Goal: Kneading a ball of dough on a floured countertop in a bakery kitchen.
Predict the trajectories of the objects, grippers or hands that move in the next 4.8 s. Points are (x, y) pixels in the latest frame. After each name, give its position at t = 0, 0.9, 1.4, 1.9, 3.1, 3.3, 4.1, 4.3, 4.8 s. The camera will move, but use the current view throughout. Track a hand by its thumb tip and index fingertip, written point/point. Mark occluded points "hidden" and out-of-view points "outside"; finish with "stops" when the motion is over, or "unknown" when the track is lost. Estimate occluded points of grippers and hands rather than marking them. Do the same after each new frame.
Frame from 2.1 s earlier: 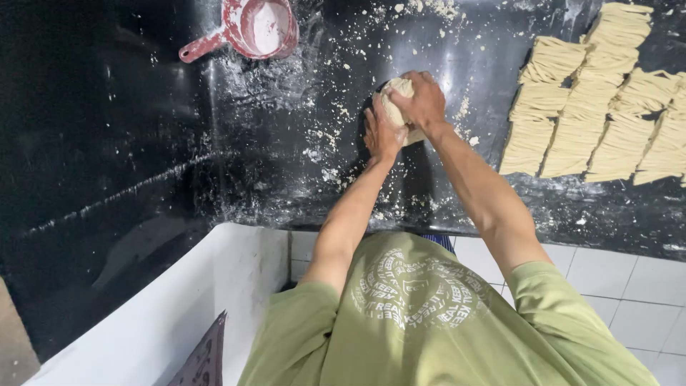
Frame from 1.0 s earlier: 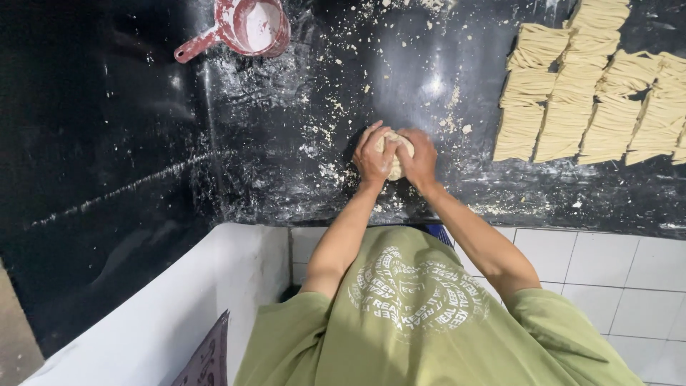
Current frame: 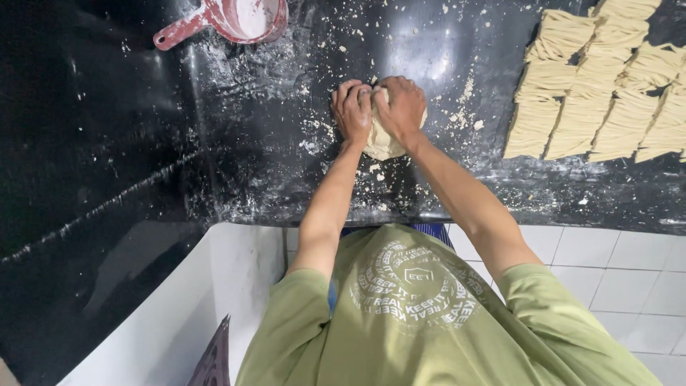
ball of pale dough: (386, 124) (383, 125) (377, 106) (384, 132) (394, 98) (392, 95) (400, 132) (401, 136) (424, 114)
left hand: (365, 91)/(368, 89) (393, 121)/(376, 93) (374, 74)/(366, 78) (370, 96)/(363, 99) (401, 129)/(374, 80) (404, 109)/(376, 76) (414, 141)/(391, 119) (413, 143)/(396, 118) (424, 100)/(416, 86)
right hand: (376, 88)/(379, 88) (375, 165)/(390, 95) (371, 120)/(383, 76) (377, 136)/(392, 118) (386, 94)/(395, 67) (382, 73)/(395, 60) (401, 104)/(408, 107) (407, 105)/(409, 112) (438, 117)/(445, 101)

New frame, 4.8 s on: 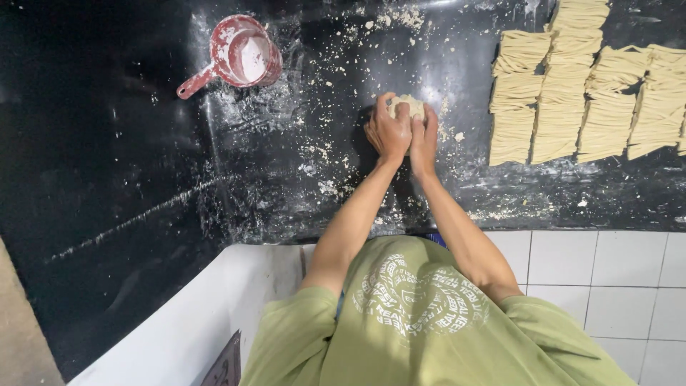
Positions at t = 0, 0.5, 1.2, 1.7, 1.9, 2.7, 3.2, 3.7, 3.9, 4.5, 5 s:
ball of pale dough: (405, 118) (406, 102) (407, 116) (410, 151) (409, 149) (405, 116) (390, 151) (382, 161) (383, 153) (384, 137) (367, 154)
left hand: (403, 106)/(396, 95) (400, 76)/(402, 68) (402, 101)/(403, 100) (408, 134)/(394, 119) (407, 138)/(398, 125) (401, 95)/(399, 89) (385, 132)/(380, 133) (366, 154)/(365, 139) (363, 146)/(366, 136) (360, 121)/(364, 122) (367, 147)/(362, 135)
right hand: (415, 117)/(423, 105) (415, 82)/(413, 73) (416, 112)/(414, 99) (433, 141)/(435, 128) (420, 130)/(421, 123) (420, 87)/(419, 88) (390, 152)/(394, 144) (392, 154)/(392, 142) (395, 142)/(394, 135) (397, 111)/(395, 116) (380, 149)/(378, 141)

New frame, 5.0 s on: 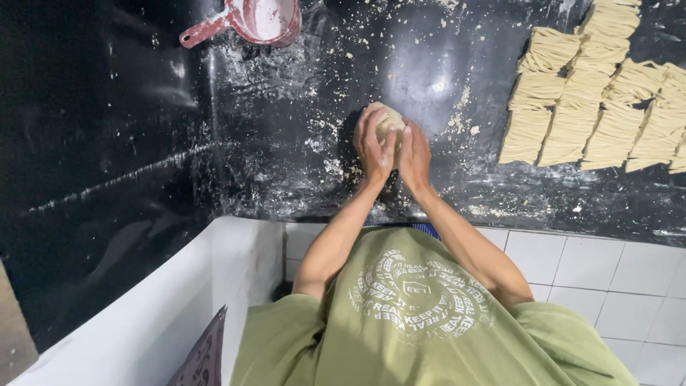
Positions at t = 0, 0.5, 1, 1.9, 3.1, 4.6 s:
ball of pale dough: (388, 132) (373, 121) (363, 92) (389, 145) (377, 129) (382, 74)
left hand: (389, 125)/(384, 112) (364, 99)/(366, 96) (342, 60)/(344, 64) (384, 117)/(372, 118) (362, 107)/(359, 111) (373, 97)/(378, 52)
right hand: (405, 128)/(400, 120) (369, 116)/(379, 97) (354, 68)/(361, 57) (405, 149)/(401, 147) (378, 104)/(390, 102) (380, 92)/(384, 49)

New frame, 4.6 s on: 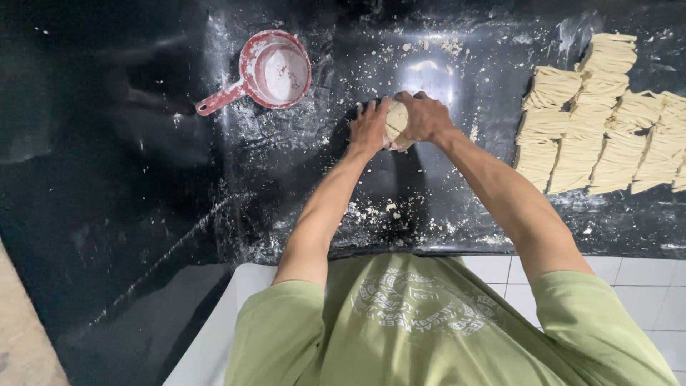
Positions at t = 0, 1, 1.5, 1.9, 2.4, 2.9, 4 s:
ball of pale dough: (396, 123) (397, 153) (396, 171) (398, 157) (398, 161) (398, 174) (398, 144)
left hand: (387, 143)/(389, 101) (392, 180)/(390, 135) (393, 198)/(391, 146) (394, 185)/(392, 134) (395, 181)/(392, 134) (412, 202)/(395, 147) (401, 157)/(395, 113)
right hand: (396, 144)/(397, 102) (400, 184)/(399, 144) (397, 200)/(397, 146) (395, 178)/(397, 134) (401, 179)/(400, 138) (389, 161)/(395, 152) (393, 112)/(396, 110)

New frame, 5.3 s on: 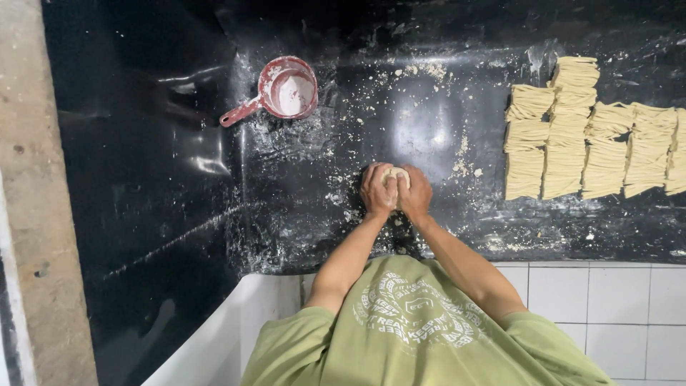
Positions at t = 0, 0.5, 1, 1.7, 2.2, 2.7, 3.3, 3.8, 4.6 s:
ball of pale dough: (396, 188) (393, 174) (394, 165) (394, 164) (389, 168) (390, 174) (393, 168) (389, 157) (386, 171)
left hand: (390, 176)/(391, 167) (385, 157)/(389, 154) (386, 141)/(386, 145) (388, 136)/(386, 140) (393, 155)/(389, 151) (395, 150)/(385, 146) (385, 155)/(385, 151) (378, 137)/(377, 143) (384, 167)/(384, 144)
right hand: (397, 173)/(399, 168) (394, 155)/(397, 154) (394, 139)/(395, 141) (399, 137)/(396, 139) (399, 156)/(395, 153) (392, 156)/(393, 151) (398, 153)/(397, 147) (398, 135)/(394, 136) (406, 161)/(407, 154)

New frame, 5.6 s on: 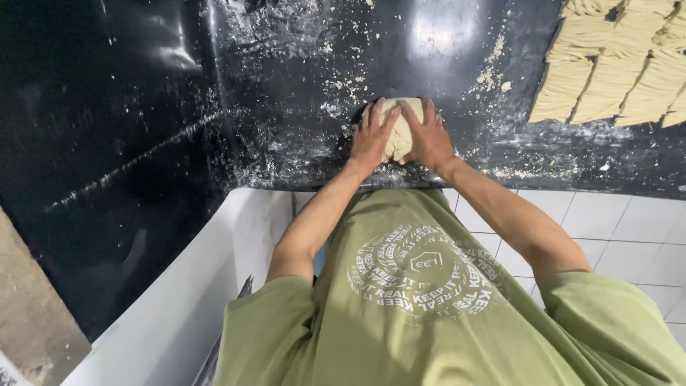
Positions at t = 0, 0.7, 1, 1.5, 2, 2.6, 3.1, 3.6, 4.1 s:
ball of pale dough: (399, 129) (408, 93) (415, 89) (407, 116) (412, 104) (414, 93) (417, 93) (419, 60) (417, 75)
left hand: (382, 160)/(396, 112) (383, 106)/(411, 75) (401, 120)/(410, 49) (392, 137)/(404, 87) (397, 130)/(403, 83) (399, 113)/(401, 65) (404, 110)/(408, 64) (410, 83)/(424, 16) (424, 103)/(417, 36)
right hand: (404, 164)/(402, 102) (405, 113)/(421, 80) (420, 114)/(423, 95) (395, 151)/(429, 91) (409, 131)/(428, 80) (418, 109)/(433, 68) (416, 113)/(437, 72) (446, 76)/(446, 48) (433, 35)/(431, 37)

